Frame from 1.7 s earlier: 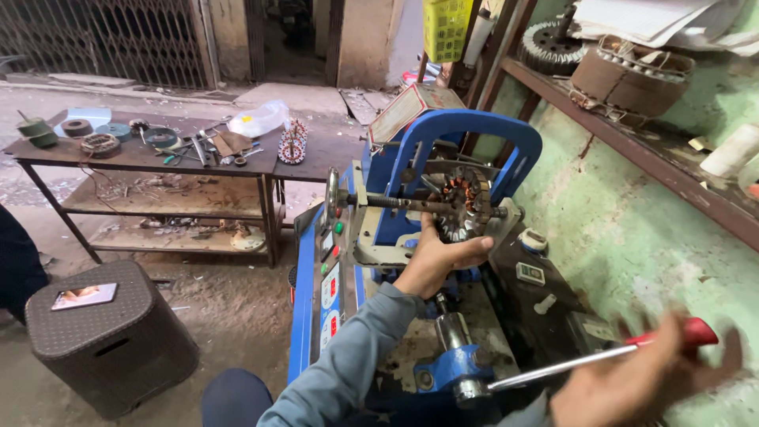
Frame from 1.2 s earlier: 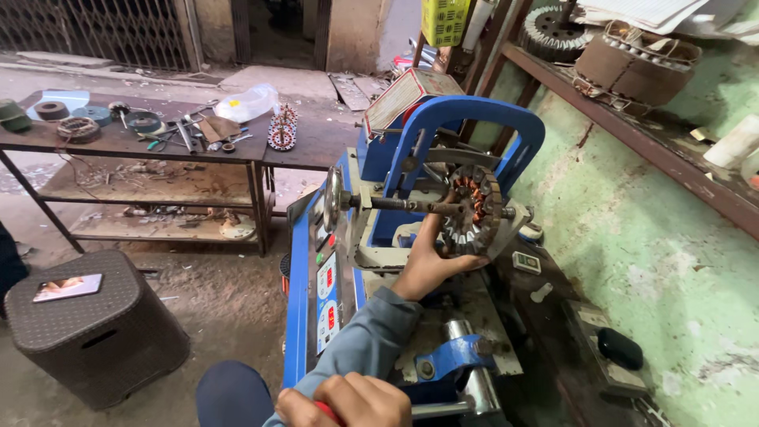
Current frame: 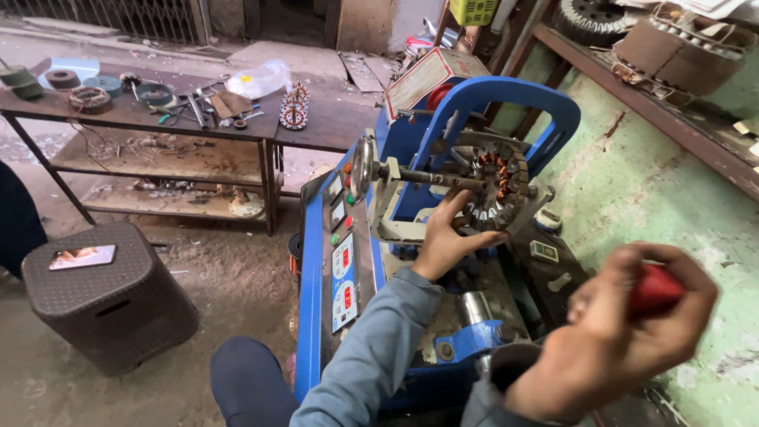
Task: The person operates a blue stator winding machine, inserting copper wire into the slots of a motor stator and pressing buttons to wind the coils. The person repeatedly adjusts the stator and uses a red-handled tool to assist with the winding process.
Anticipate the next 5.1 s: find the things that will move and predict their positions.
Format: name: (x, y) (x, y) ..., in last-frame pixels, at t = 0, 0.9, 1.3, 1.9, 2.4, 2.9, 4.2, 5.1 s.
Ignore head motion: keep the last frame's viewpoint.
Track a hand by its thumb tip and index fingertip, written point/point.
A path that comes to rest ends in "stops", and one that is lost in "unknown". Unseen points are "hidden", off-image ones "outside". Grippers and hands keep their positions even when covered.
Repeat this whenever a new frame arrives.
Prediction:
red-handled steel lever: (605, 316) (599, 348) stops
left hand: (500, 237)/(479, 188) (505, 233)/(474, 188) (503, 234)/(477, 185) (331, 275)/(331, 249) (332, 276)/(344, 251) (254, 301)/(252, 285) (277, 314)/(267, 297) (282, 314)/(273, 300)
right hand: (616, 246)/(637, 255) (681, 264)/(721, 260) (482, 165)/(481, 146) (499, 163)/(498, 152) (493, 162)/(497, 152) (489, 165)/(491, 147) (484, 166)/(486, 154) (483, 166)/(486, 154)

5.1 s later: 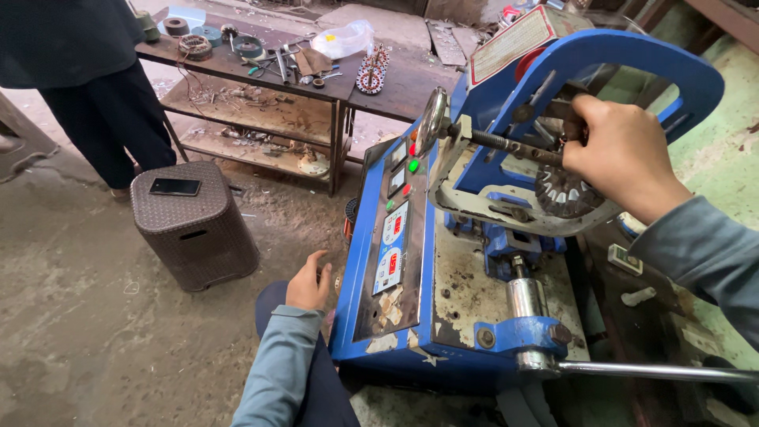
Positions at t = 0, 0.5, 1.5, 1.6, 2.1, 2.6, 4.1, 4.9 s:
left hand: (329, 266)/(324, 252) (330, 269)/(325, 255) (330, 272)/(329, 259) (330, 273)/(329, 260) (329, 272)/(329, 261) (330, 273)/(330, 262) stops

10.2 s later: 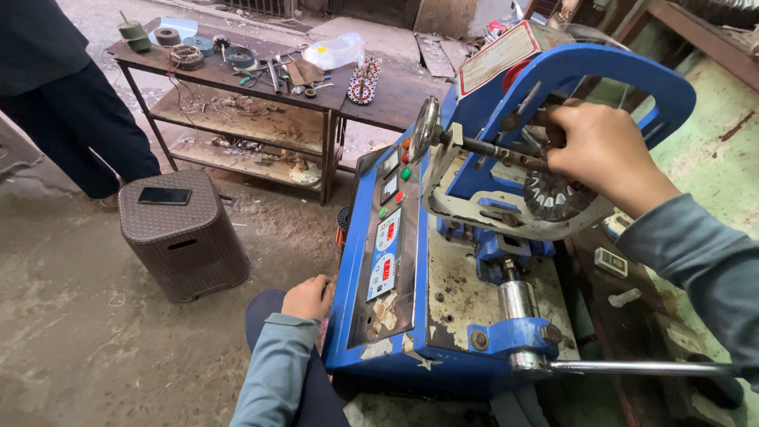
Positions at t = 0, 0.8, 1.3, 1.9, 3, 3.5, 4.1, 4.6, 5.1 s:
red-handled steel lever: (666, 369) (666, 369) (666, 369) (666, 369) (666, 369) (666, 369) (666, 369) (666, 369) (715, 360)
left hand: (331, 286)/(328, 282) (332, 285)/(328, 283) (333, 285)/(330, 283) (333, 286)/(329, 285) (532, 57)/(589, 25) (469, 92)/(502, 76) (531, 53)/(535, 42) (498, 213)/(505, 217) (533, 154)/(559, 150)
right hand: (553, 153)/(555, 132) (553, 152)/(554, 131) (552, 151)/(553, 131) (554, 151)/(558, 134) (557, 151)/(557, 131) (559, 147)/(564, 130) (565, 148)/(574, 131) (555, 143)/(562, 110) outside

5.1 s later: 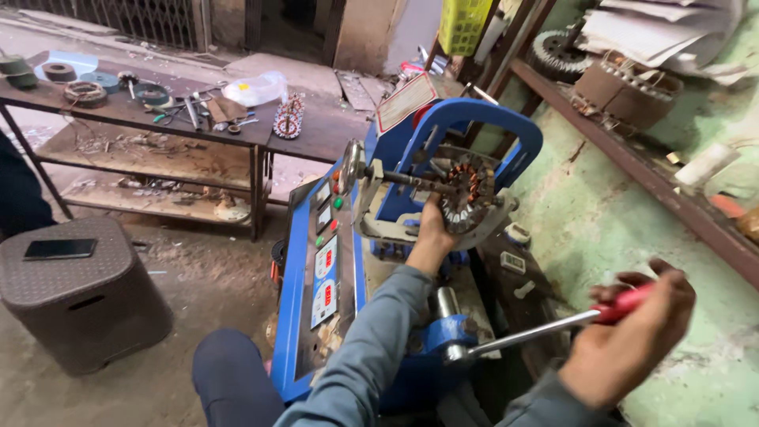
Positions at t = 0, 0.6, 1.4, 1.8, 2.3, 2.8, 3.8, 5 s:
motor stator with copper coils: (466, 193) (474, 208) (479, 209) (475, 210) (468, 205) (480, 207) (482, 203) (472, 202)
red-handled steel lever: (569, 323) (398, 363) (417, 343) (410, 346) (552, 304) (540, 300) (579, 337) (555, 346)
left hand: (442, 181)/(462, 177) (436, 179)/(462, 180) (449, 198)/(455, 195) (443, 192)/(449, 199) (439, 197)/(447, 195) (448, 197)/(454, 198) (451, 203)/(457, 197) (367, 277)/(374, 264)
right hand: (666, 275)/(650, 272) (303, 342)/(323, 338) (357, 302)/(380, 303) (350, 307)/(376, 308) (580, 243)/(587, 270) (591, 241)/(593, 262) (655, 298)/(655, 312) (472, 180)/(471, 162)

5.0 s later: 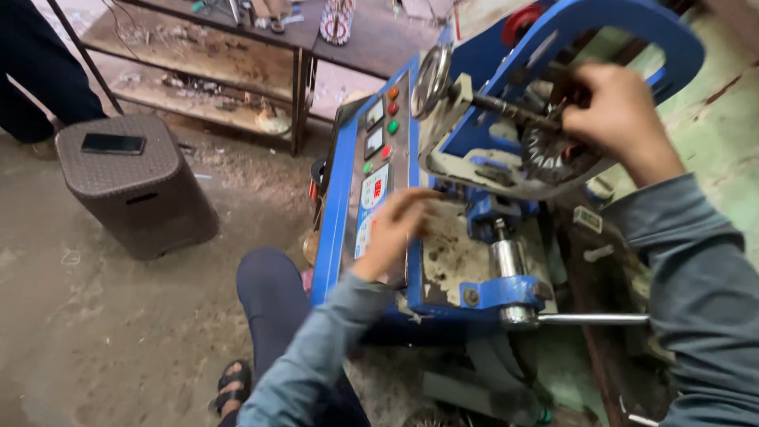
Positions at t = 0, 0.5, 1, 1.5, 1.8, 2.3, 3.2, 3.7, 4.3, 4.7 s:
motor stator with copper coils: (560, 140) (566, 149) (572, 150) (571, 148) (568, 148) (566, 148) stops
left hand: (419, 211)/(428, 197) (347, 212)/(357, 192) (345, 216)/(366, 191) (299, 206)/(295, 200) (306, 205)/(304, 200) (305, 205)/(305, 201) (304, 203)/(304, 200) (301, 203)/(301, 201) (301, 202)/(301, 199) (303, 196)/(305, 193)
right hand: (568, 111)/(572, 87) (579, 116)/(579, 98) (583, 119)/(576, 107) (579, 118)/(574, 106) (573, 115)/(573, 96) (571, 106)/(574, 95) (585, 76)/(587, 100) (584, 79)/(590, 111) (590, 70)/(594, 103) (565, 75)/(576, 98)

